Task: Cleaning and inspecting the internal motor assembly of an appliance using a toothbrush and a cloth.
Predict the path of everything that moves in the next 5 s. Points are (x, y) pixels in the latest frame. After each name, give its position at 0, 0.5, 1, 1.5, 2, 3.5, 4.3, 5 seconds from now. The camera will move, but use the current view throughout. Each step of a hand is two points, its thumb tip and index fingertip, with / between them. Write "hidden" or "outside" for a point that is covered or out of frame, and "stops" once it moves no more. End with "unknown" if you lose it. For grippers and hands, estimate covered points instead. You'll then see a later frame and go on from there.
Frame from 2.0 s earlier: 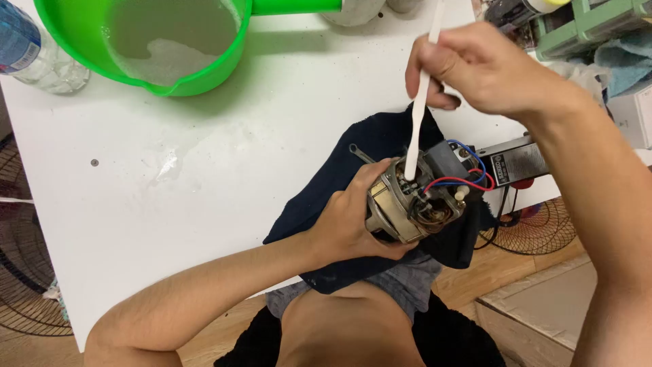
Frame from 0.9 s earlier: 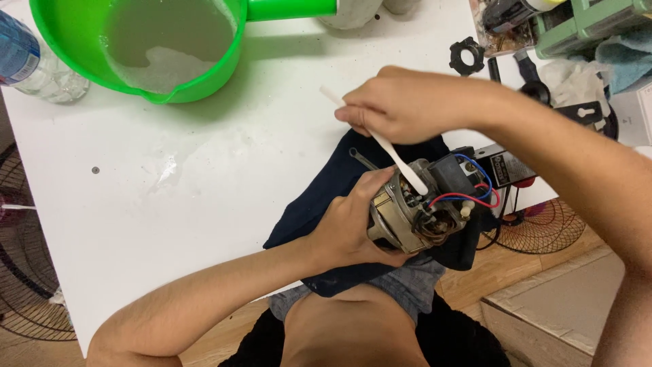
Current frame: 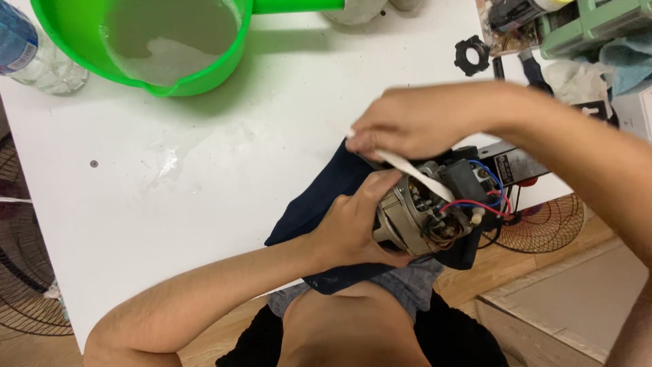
white toothbrush: (395, 161) (396, 163) (379, 126) (395, 129) (408, 127) (544, 261) (472, 237) (523, 254)
metal fan motor with wires and black bracket: (428, 209) (431, 220) (426, 210) (424, 210) (425, 213) (412, 200) stops
left hand: (406, 257)/(397, 171) (407, 263)/(400, 178) (409, 254)/(393, 169) (404, 260)/(391, 167) (404, 260)/(397, 173) (404, 244)/(384, 163) stops
right hand: (358, 148)/(388, 164) (363, 155)/(406, 159) (354, 115)/(375, 132) (378, 84)/(391, 108) (385, 104)/(402, 127) outside/(543, 281) (489, 247)/(488, 248) (548, 262)/(534, 259)

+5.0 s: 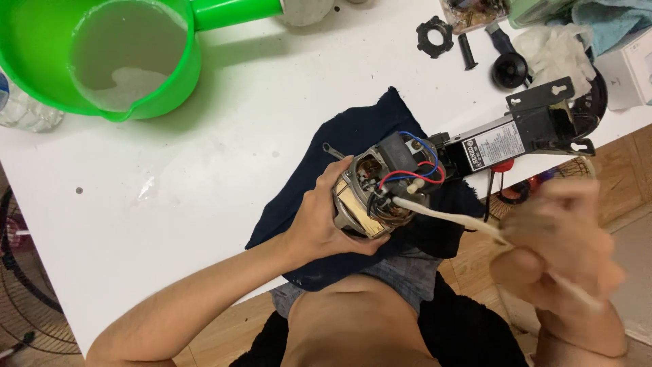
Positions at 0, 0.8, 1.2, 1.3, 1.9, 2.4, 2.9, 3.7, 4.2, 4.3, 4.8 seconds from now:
white toothbrush: (491, 231) (427, 257) (419, 248) (426, 258) (436, 236) (435, 213) (452, 220) (470, 224) (436, 216) (446, 223) (438, 200)
right hand: (514, 236)/(504, 235) (420, 293)/(434, 286) (414, 287)/(447, 298) (416, 299)/(449, 301) (436, 280)/(471, 286) (438, 247)/(458, 272) (455, 266)/(473, 267) (474, 250)/(471, 251) (435, 250)/(449, 265) (448, 279)/(455, 277) (451, 240)/(446, 238)

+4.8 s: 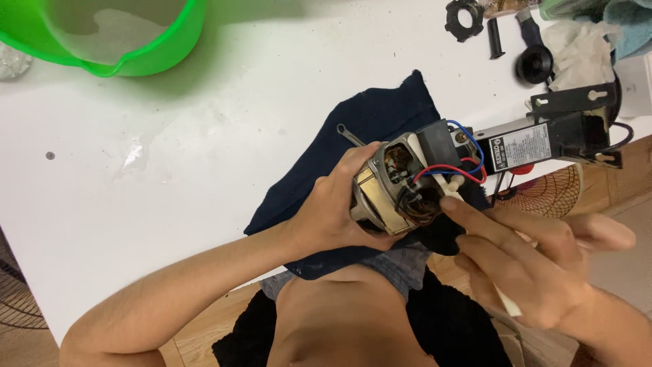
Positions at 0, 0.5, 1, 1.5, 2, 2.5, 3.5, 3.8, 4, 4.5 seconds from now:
white toothbrush: (453, 198) (465, 235) (462, 275) (497, 237) (419, 46) stops
metal fan motor with wires and black bracket: (405, 183) (418, 195) (403, 185) (403, 176) (394, 174) (383, 177) (401, 177) stops
black cloth: (440, 234) (440, 234) (440, 234) (440, 234) (440, 234) (440, 234) (569, 253) (510, 242) (546, 250) (505, 226)
left hand: (392, 239)/(376, 142) (393, 251)/(386, 154) (391, 241)/(373, 145) (396, 226)/(373, 138) (389, 225)/(364, 140) (388, 234)/(356, 142) (392, 231)/(371, 143) stops
right hand: (472, 243)/(468, 241) (452, 283)/(465, 281) (455, 325)/(470, 314) (495, 276)/(502, 282) (457, 141)/(481, 86) (467, 238)/(481, 222) (587, 257)/(580, 262) (538, 244)/(509, 211) (591, 251)/(568, 229) (511, 232)/(514, 240)

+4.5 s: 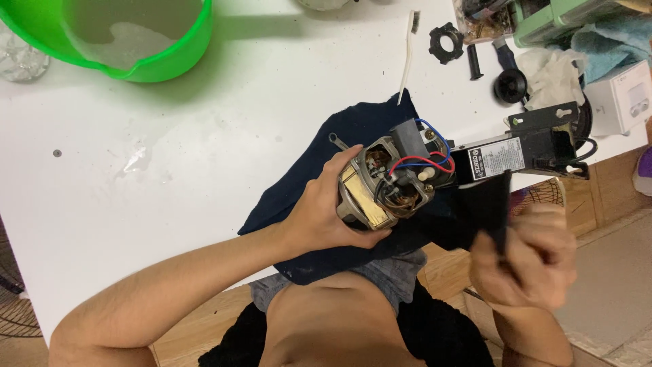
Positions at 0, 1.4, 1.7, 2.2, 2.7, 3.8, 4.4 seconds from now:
metal fan motor with wires and black bracket: (389, 179) (392, 177) (390, 179) (391, 179) (393, 182) (397, 196) (401, 193)
black cloth: (481, 214) (436, 195) (424, 191) (423, 210) (430, 201) (388, 159) (381, 161)
left hand: (382, 232)/(360, 144) (385, 232)/(359, 144) (386, 234)/(361, 145) (387, 232)/(361, 146) (387, 234)/(362, 148) (380, 244)/(365, 158) (380, 244)/(364, 156)
right hand: (492, 229)/(495, 237) (436, 181)/(426, 170) (428, 185)/(420, 170) (435, 232)/(404, 183) (443, 214)/(426, 195) (392, 149)/(435, 157) (382, 116)/(418, 162)

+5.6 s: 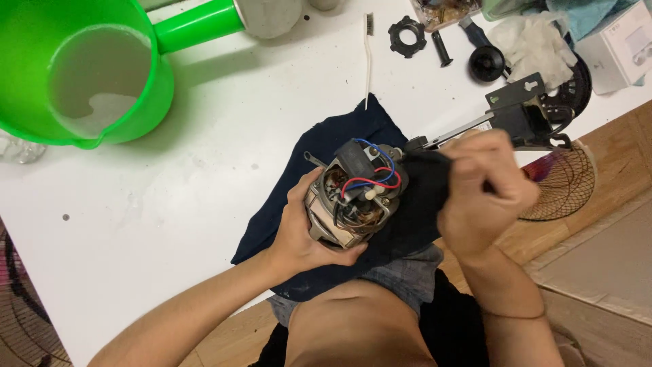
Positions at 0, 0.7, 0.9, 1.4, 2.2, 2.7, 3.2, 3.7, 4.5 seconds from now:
metal fan motor with wires and black bracket: (352, 199) (349, 191) (347, 190) (348, 190) (355, 187) (356, 187) (356, 187) (355, 187) (345, 186)
black cloth: (423, 194) (411, 222) (407, 227) (398, 223) stops
right hand: (461, 151)/(446, 159) (420, 229)/(408, 218) (431, 239)/(412, 213) (378, 228)/(392, 170) (369, 239)/(385, 208) (359, 249)/(371, 225) (361, 266)/(349, 248) (375, 245)/(370, 224) (438, 199)/(421, 187)

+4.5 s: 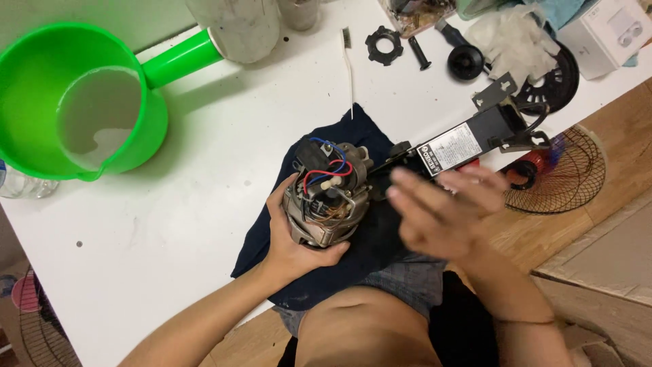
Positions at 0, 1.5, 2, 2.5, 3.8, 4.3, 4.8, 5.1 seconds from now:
metal fan motor with wires and black bracket: (327, 194) (326, 199) (324, 202) (327, 204) (324, 210) (318, 210) (314, 209) (305, 215)
left hand: (348, 245)/(293, 176) (339, 247)/(293, 167) (341, 249)/(286, 173) (344, 251)/(288, 177) (344, 256)/(289, 183) (337, 258)/(284, 183) (335, 254)/(282, 179) (329, 260)/(275, 186)

